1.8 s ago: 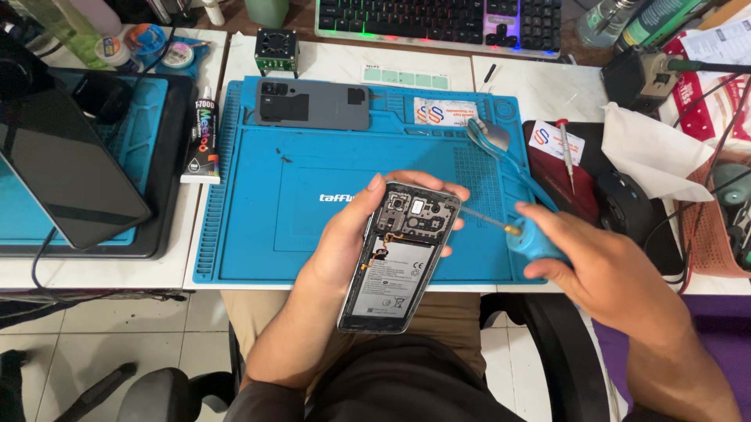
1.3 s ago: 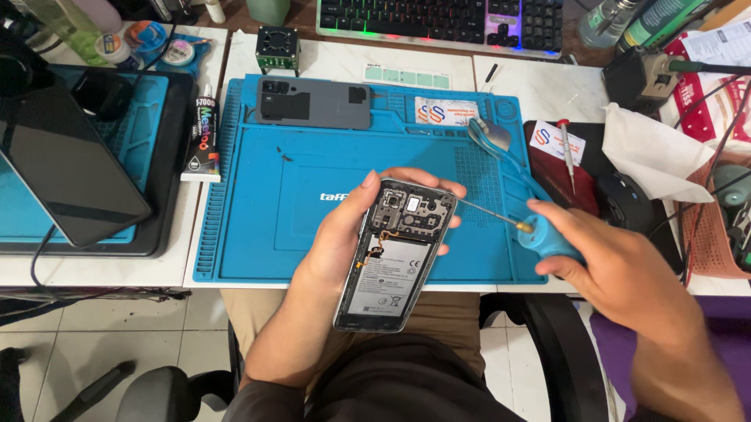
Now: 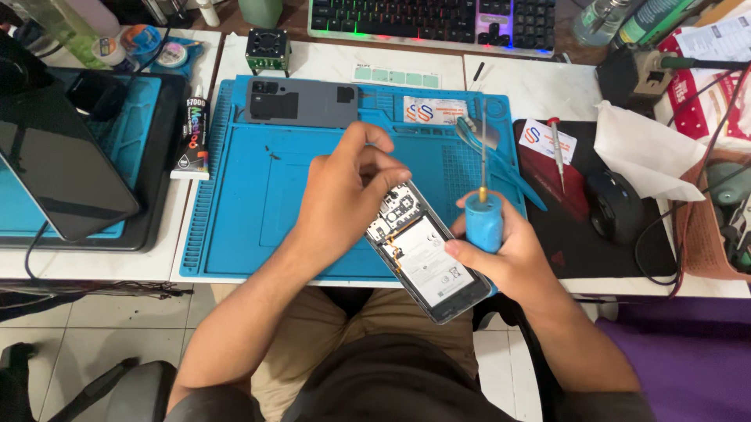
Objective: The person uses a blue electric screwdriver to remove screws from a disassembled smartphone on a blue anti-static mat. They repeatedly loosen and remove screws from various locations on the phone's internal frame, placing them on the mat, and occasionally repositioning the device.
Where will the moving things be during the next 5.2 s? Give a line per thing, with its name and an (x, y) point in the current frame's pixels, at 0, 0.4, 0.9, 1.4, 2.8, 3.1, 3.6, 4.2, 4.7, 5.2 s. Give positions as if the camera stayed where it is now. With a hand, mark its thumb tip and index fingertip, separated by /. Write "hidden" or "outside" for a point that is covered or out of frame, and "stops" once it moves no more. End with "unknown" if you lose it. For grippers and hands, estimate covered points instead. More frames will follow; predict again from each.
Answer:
opened smartphone with exposed battery: (425, 252) (426, 232) (426, 236) (430, 233) (412, 211) (398, 217) (299, 204) (300, 216) (311, 220) (308, 222)
blue electric screwdriver: (483, 225) (489, 212) (486, 217) (494, 214) (516, 220) (510, 230) (474, 287) (459, 284) stops
left hand: (404, 170)/(385, 147) (322, 142)/(309, 137) (409, 171)/(410, 162) (300, 151)/(290, 144) (390, 286)/(378, 160) (467, 246)/(423, 150) (371, 202)/(308, 153) (373, 221)/(319, 174) (382, 229)/(335, 184) (379, 228)/(331, 173)
right hand: (451, 249)/(463, 205) (457, 232)/(467, 193) (452, 235)/(464, 196) (464, 230)/(474, 191) (507, 205)/(507, 175) (492, 217)/(500, 181) (483, 277)/(440, 256) (461, 274)/(428, 256) (466, 268)/(431, 251) (463, 268)/(428, 249)

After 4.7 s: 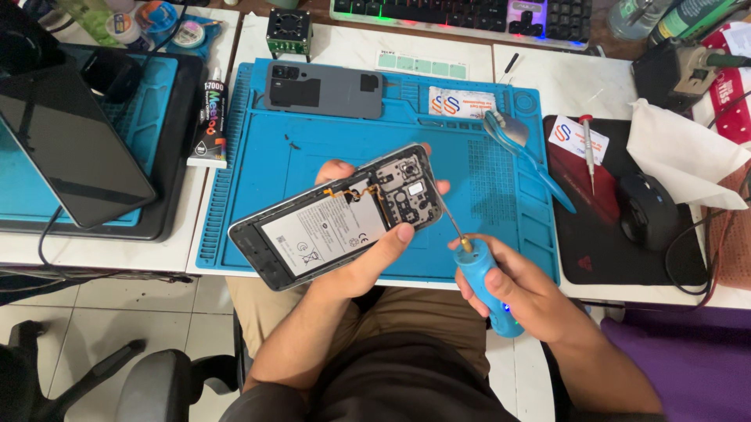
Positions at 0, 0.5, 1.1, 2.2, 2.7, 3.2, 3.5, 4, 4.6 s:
opened smartphone with exposed battery: (336, 218) (334, 219) (342, 220) (315, 220) (323, 223) (334, 215) (337, 209) (349, 210) (331, 210)
blue electric screwdriver: (483, 281) (481, 282) (483, 276) (525, 254) (484, 278) (501, 248) (527, 229) (523, 221) (532, 240)
left hand: (409, 230)/(363, 180) (407, 228)/(360, 169) (414, 237)/(375, 180) (391, 249)/(353, 168) (403, 233)/(366, 173) (405, 242)/(384, 178) (401, 246)/(388, 179) (412, 246)/(402, 180) (401, 244)/(382, 176)
right hand: (493, 271)/(453, 251) (489, 270)/(449, 248) (492, 267)/(453, 240) (534, 248)/(493, 217) (487, 279)/(452, 247) (495, 271)/(479, 226) (515, 258)/(504, 206) (510, 252)/(497, 196) (519, 264)/(501, 214)

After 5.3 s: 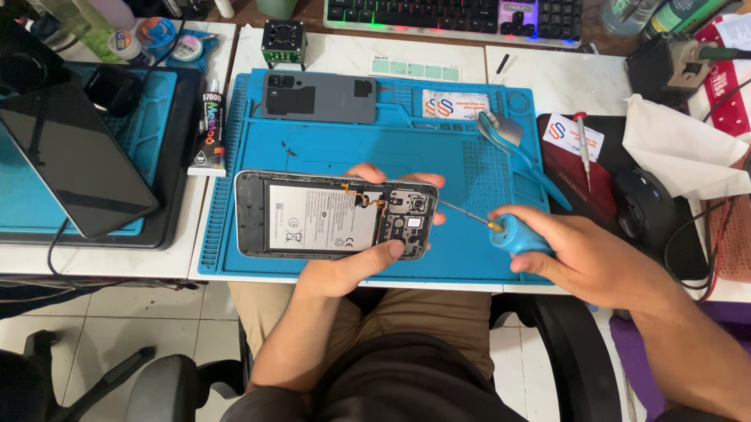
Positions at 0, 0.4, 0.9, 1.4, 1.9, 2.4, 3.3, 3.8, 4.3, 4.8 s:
opened smartphone with exposed battery: (336, 216) (335, 216) (333, 217) (333, 219) (341, 249) (345, 248) (379, 201) (405, 220) stops
blue electric screwdriver: (520, 237) (523, 231) (525, 231) (526, 225) (479, 292) (479, 290) (524, 251) (531, 249) (524, 248) (502, 180)
left hand: (402, 246)/(385, 181) (400, 247)/(385, 184) (402, 247)/(382, 181) (403, 242)/(378, 178) (421, 245)/(376, 205) (422, 249)/(381, 204) (421, 212)/(418, 172) (443, 246)/(460, 250) (420, 228)/(429, 200) (407, 159)/(406, 150)
right hand: (510, 264)/(493, 214) (514, 260)/(497, 204) (510, 261)/(498, 205) (517, 253)/(507, 201) (491, 282)/(448, 256) (489, 281)/(448, 255) (523, 243)/(494, 214) (524, 237)/(500, 213) (507, 249)/(490, 222) (484, 197)/(461, 174)

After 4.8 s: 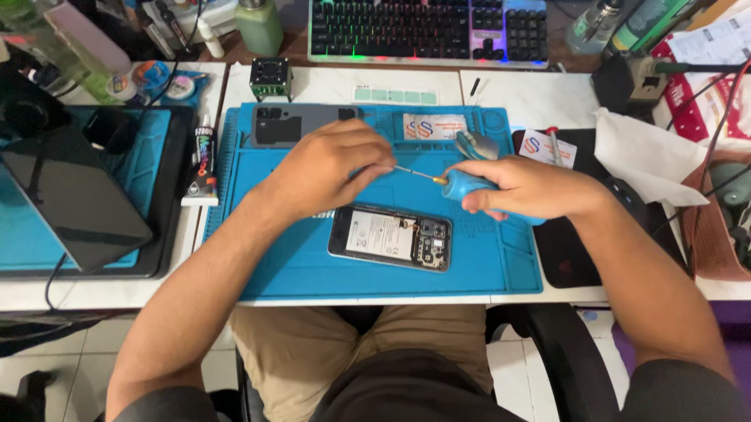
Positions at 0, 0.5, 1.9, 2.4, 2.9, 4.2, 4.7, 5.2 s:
opened smartphone with exposed battery: (390, 238) (390, 238) (390, 238) (390, 238) (390, 238) (374, 135) (292, 91) (302, 102)
blue electric screwdriver: (478, 191) (468, 199) (471, 185) (469, 185) (473, 185) (487, 179) (477, 206) (478, 209)
left hand: (384, 177)/(382, 168) (367, 183)/(362, 171) (293, 156)/(299, 153) (291, 148)/(279, 159) (339, 211)/(351, 154) (418, 179)/(414, 111) (333, 133)/(343, 57) (337, 148)/(364, 86)
right hand: (461, 209)/(439, 188) (455, 212)/(435, 195) (446, 185)/(443, 175) (445, 186)/(442, 178) (448, 186)/(444, 174) (473, 173)/(467, 142) (473, 201)/(444, 186) (470, 218)/(446, 189)

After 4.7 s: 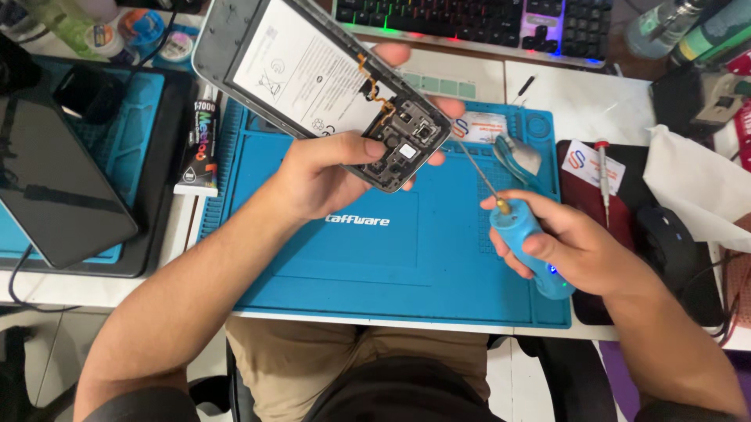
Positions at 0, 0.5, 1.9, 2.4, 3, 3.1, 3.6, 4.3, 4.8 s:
opened smartphone with exposed battery: (323, 84) (335, 99) (320, 81) (333, 92) (367, 113) (376, 121) (374, 119) (378, 121) (379, 123)
blue electric screwdriver: (527, 244) (527, 247) (525, 237) (525, 236) (520, 236) (520, 235) (520, 234) (511, 232) (503, 232)
left hand: (374, 152)/(399, 47) (378, 172)/(421, 92) (367, 156)/(406, 73) (379, 167)/(421, 81) (402, 191)/(449, 117) (409, 195)/(459, 123) (406, 195)/(457, 124) (421, 149)/(458, 127) (418, 157)/(449, 105)
right hand: (527, 241)/(486, 209) (518, 258)/(488, 213) (515, 252)/(490, 202) (515, 250)/(490, 201) (514, 249)/(492, 201) (513, 249)/(491, 201) (516, 248)/(492, 200) (507, 247)/(483, 200) (500, 245)/(476, 198)

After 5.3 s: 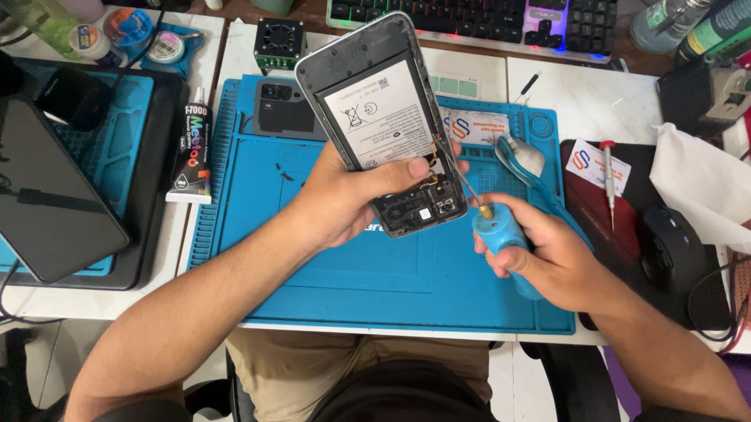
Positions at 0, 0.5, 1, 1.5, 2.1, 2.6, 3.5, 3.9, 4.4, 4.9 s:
opened smartphone with exposed battery: (381, 127) (371, 125) (368, 126) (353, 116) (358, 119) (385, 141) (367, 129) (376, 133) (384, 144) (377, 138)
blue electric screwdriver: (505, 241) (514, 238) (500, 254) (497, 254) (496, 250) (511, 238) (486, 259) (486, 256) stops
left hand: (421, 167)/(442, 126) (416, 157)/(425, 125) (413, 146)/(418, 125) (401, 136)/(406, 113) (406, 140)/(412, 120) (411, 148)/(390, 106) (407, 144)/(371, 106) (416, 151)/(377, 112) (425, 159)/(392, 123) (416, 154)/(381, 116)
right hand: (502, 255)/(475, 204) (510, 239)/(483, 195) (495, 258)/(463, 216) (491, 258)/(462, 216) (490, 252)/(461, 212) (515, 236)/(482, 193) (483, 257)/(453, 216) (485, 253)/(455, 210) stops

